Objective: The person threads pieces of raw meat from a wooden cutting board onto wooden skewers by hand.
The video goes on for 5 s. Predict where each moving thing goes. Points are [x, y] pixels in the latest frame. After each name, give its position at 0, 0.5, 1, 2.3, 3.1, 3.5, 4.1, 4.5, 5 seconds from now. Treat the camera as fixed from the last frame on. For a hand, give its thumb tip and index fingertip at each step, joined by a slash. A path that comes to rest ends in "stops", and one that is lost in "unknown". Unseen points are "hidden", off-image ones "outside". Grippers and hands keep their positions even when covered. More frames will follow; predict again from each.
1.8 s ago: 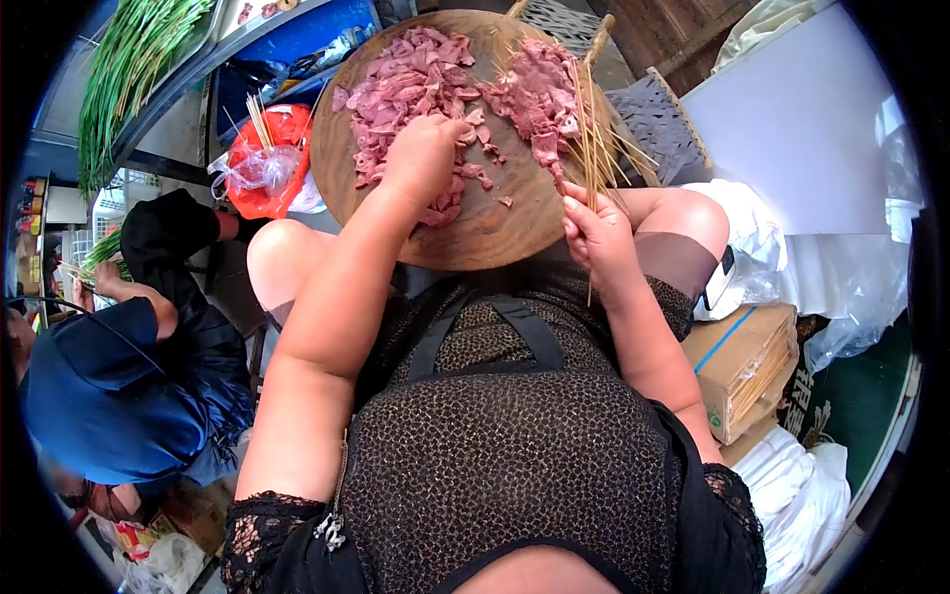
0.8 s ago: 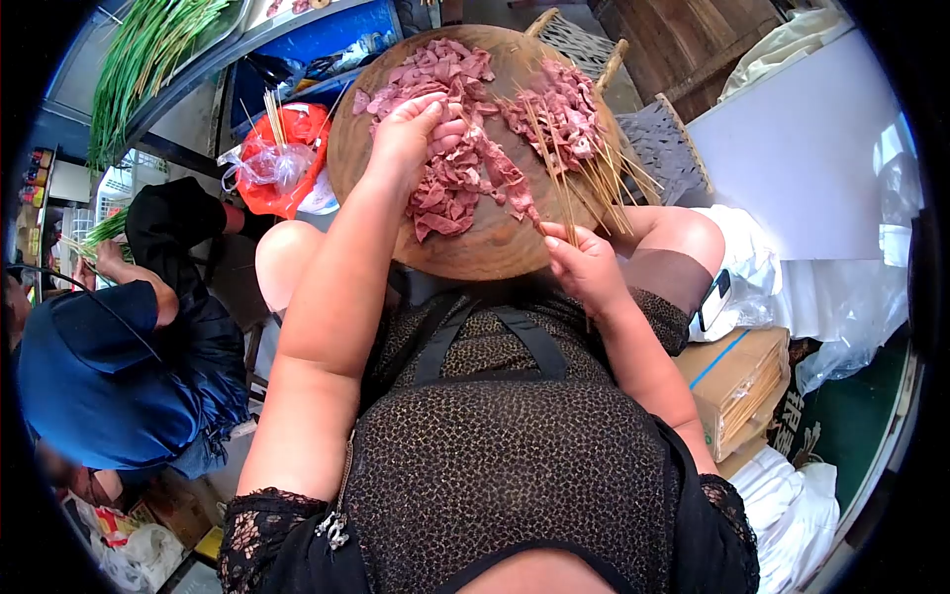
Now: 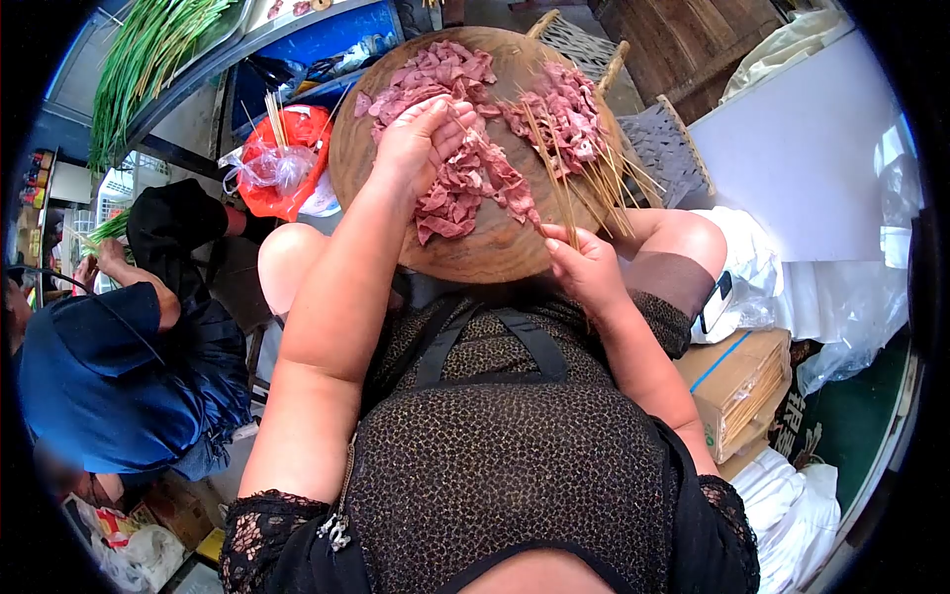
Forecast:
wooden skewer with meat: [508, 181] [516, 176] [511, 173] [568, 142] hidden hidden hidden hidden hidden
bunch of wooden skewers: [558, 181] [565, 179] [560, 175] [622, 154] [520, 158] [540, 157] stops
small fatty meat piece: hidden hidden hidden hidden [440, 124] [436, 114] [435, 124] [459, 122] [502, 147]
raw meat piece: [456, 113] [476, 119] [484, 129] hidden hidden hidden hidden hidden hidden
left hand: [442, 104]/[450, 99] [455, 108]/[468, 106] [473, 114]/[483, 113] [467, 183]/[479, 169] [439, 134]/[449, 129] [423, 110]/[440, 109] [428, 114]/[441, 111] [456, 114]/[464, 111] [499, 148]/[506, 149]
right hand: [551, 242]/[542, 230] [558, 237]/[549, 224] [554, 234]/[542, 223] [626, 194]/[625, 182] [547, 222]/[537, 222] [551, 223]/[538, 213] [545, 210]/[533, 204] stops

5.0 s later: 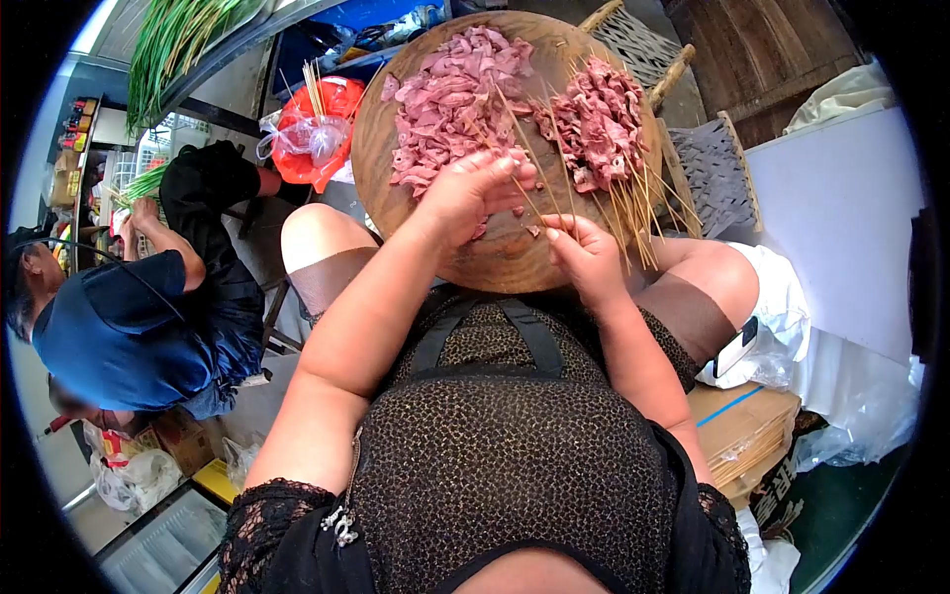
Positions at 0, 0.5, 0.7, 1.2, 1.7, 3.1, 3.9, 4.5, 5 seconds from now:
wooden skewer: [525, 198] [537, 177] [533, 179] [508, 194] [507, 194] [524, 197] [533, 182] [504, 190] [504, 191]
small fatty meat piece: [515, 157] [546, 189] [542, 192] [526, 213] [526, 215] [534, 215] [545, 199] [528, 217] [528, 219]
pink raw meat slice: hidden hidden hidden [425, 113] [427, 110] [499, 149] [528, 178] [510, 196] [510, 199]
left hand: [509, 160]/[521, 160] [448, 152]/[457, 142] [453, 148]/[457, 136] [431, 121]/[438, 107] [427, 112]/[445, 109] [498, 152]/[510, 156] [465, 144]/[462, 140] [435, 125]/[451, 120] [436, 128]/[454, 123]

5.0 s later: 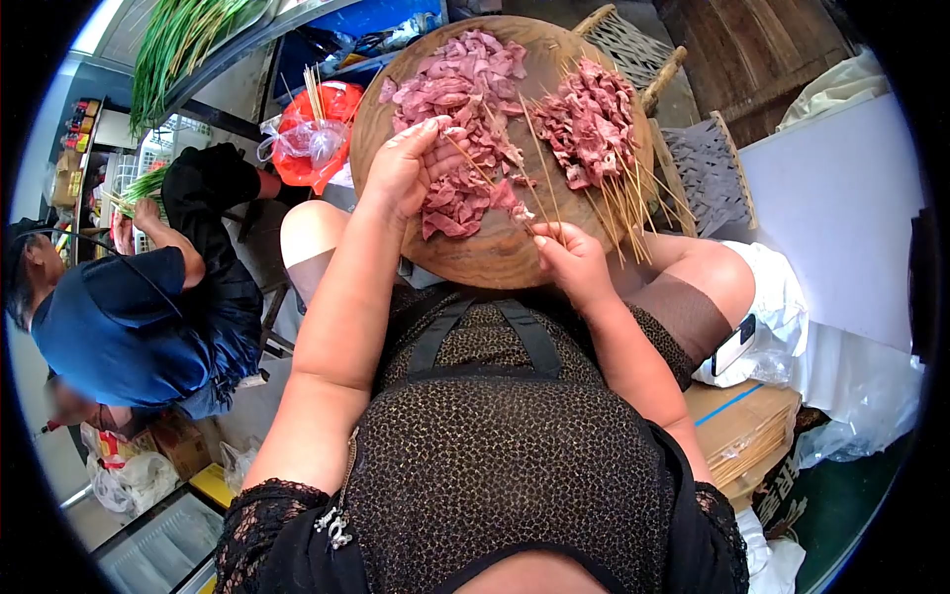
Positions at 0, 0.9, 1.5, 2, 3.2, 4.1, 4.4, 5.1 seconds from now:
bunch of wooden skewers: [542, 174] [541, 175] [545, 175] [577, 165] [543, 174] [546, 176] [547, 176] [571, 167]
wooden skewer: [497, 187] [497, 188] [503, 192] [534, 170] [502, 192] [507, 194] [508, 193] [520, 171]
small fatty meat piece: [521, 214] [520, 214] [525, 214] [550, 191] [524, 217] [528, 216] [528, 215] [539, 197]
pink raw meat slice: [503, 195] [503, 195] [506, 195] [536, 172] [508, 199] [512, 199] [511, 198] [524, 177]
small pale meat piece: [441, 123] [444, 128] [462, 142] [521, 145] hidden hidden hidden hidden
pink raw meat slice: hidden hidden hidden hidden [442, 139] [461, 144] [472, 149] [504, 149]
left hand: [431, 126]/[449, 121] [431, 125]/[449, 123] [453, 138]/[470, 138] [451, 149]/[447, 146] [433, 124]/[440, 124] [451, 123]/[464, 122] [458, 128]/[470, 133] [462, 123]/[478, 122]
right hand: [539, 239]/[533, 232] [539, 240]/[533, 232] [542, 239]/[536, 231] [564, 221]/[559, 212] [542, 243]/[536, 234] [546, 243]/[541, 232] [545, 244]/[540, 234] [554, 226]/[549, 218]

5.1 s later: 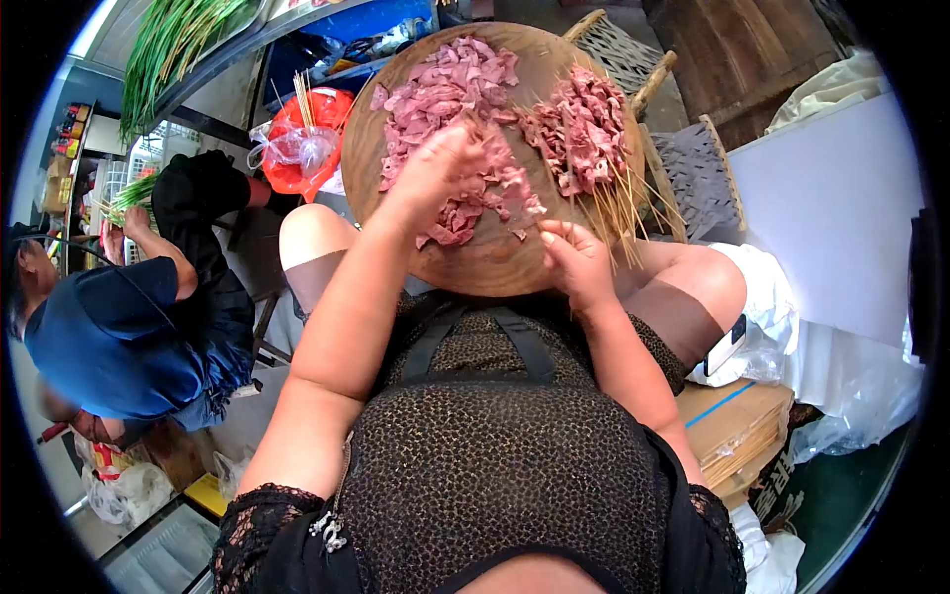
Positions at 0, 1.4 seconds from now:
bunch of wooden skewers: [564, 175] [536, 182]
wooden skewer: [514, 180] [494, 200]
small fatty meat piece: [533, 205] [517, 224]
pink raw meat slice: [518, 186] [502, 209]
pink raw meat slice: [497, 157] [480, 183]
left hand: [457, 132]/[472, 130] [424, 133]/[432, 125]
right hand: [548, 234]/[542, 226] [535, 250]/[529, 243]

